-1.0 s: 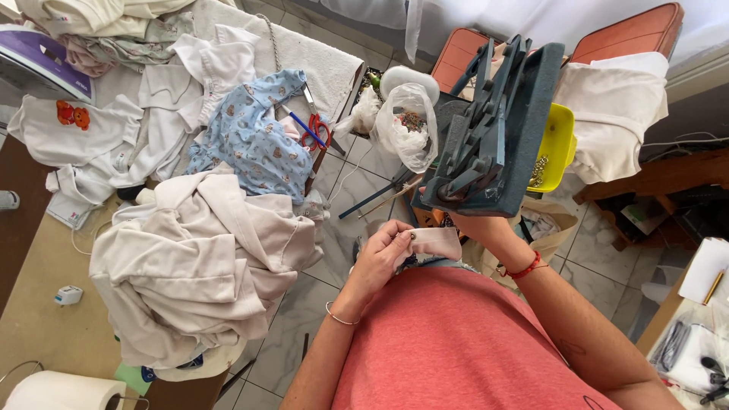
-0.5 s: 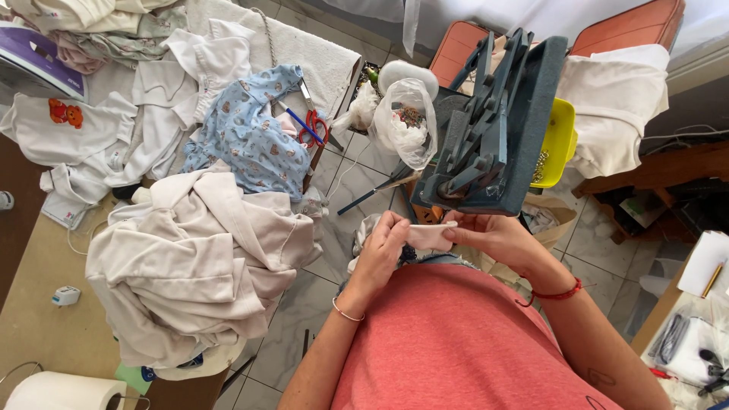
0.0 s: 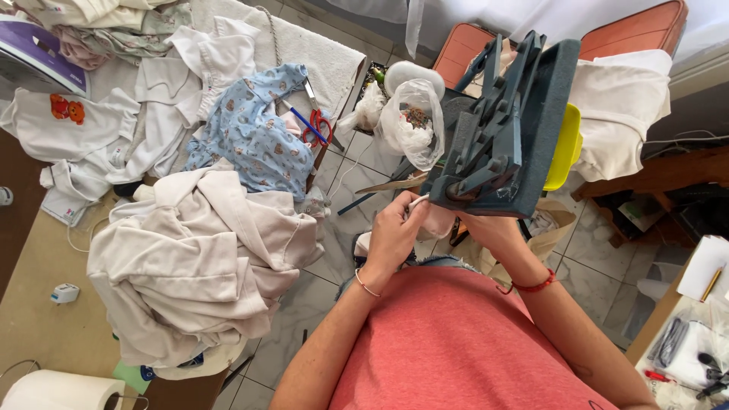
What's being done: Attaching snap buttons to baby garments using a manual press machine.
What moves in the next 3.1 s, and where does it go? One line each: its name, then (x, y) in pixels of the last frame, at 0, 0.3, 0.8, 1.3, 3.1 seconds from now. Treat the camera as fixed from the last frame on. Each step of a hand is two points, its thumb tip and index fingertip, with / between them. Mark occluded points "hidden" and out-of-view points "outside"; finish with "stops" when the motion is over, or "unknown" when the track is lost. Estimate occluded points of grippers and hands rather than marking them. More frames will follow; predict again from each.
small white baby garment: (434, 221) (429, 213) (383, 198) (406, 213) (649, 111)
left hand: (425, 201)/(427, 208) (423, 195)/(422, 200) (415, 197)/(413, 204) (414, 200)/(413, 204) (389, 288)/(390, 278)
right hand: (469, 207)/(448, 193) (463, 207)/(453, 196) (461, 204)/(457, 190) (452, 192)/(453, 177) (674, 136)/(674, 135)

